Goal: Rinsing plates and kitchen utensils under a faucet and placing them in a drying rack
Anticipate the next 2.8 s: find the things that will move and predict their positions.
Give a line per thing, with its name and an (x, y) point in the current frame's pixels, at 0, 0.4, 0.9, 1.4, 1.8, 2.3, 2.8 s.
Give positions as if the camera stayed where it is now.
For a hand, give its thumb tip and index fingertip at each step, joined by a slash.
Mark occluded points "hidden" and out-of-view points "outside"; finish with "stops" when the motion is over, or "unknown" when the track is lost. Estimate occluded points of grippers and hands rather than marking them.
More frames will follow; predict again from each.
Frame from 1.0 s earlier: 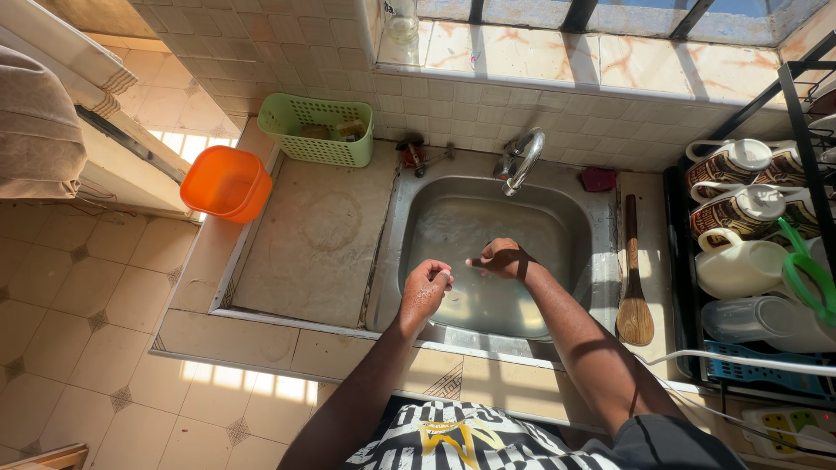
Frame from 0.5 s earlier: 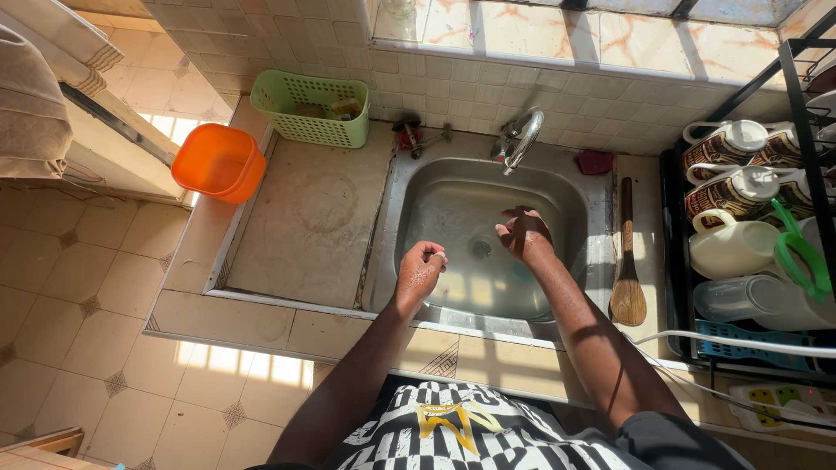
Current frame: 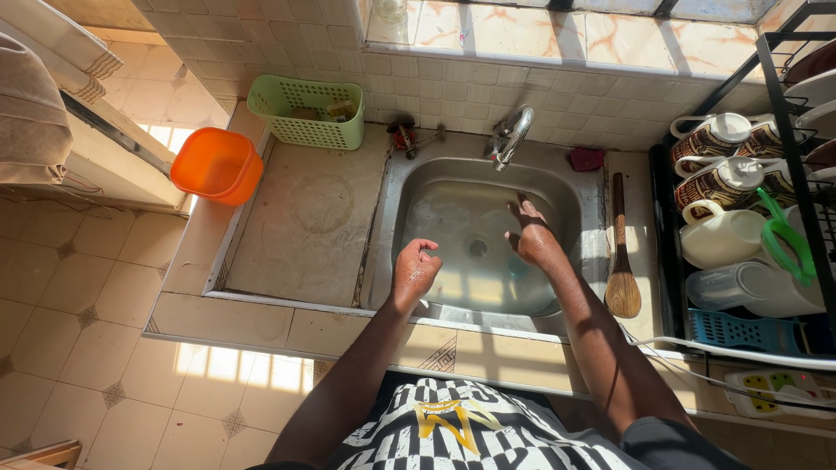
left hand: (442, 264)/(434, 247) (442, 259)/(429, 242) (441, 258)/(431, 247) (443, 260)/(435, 249) (442, 257)/(435, 249) (452, 257)/(440, 250) (423, 265)/(419, 235)
right hand: (506, 234)/(514, 209) (499, 268)/(490, 247) (491, 267)/(480, 246) (491, 265)/(486, 259) (492, 251)/(487, 241) (509, 253)/(515, 239) (512, 293)/(522, 244)

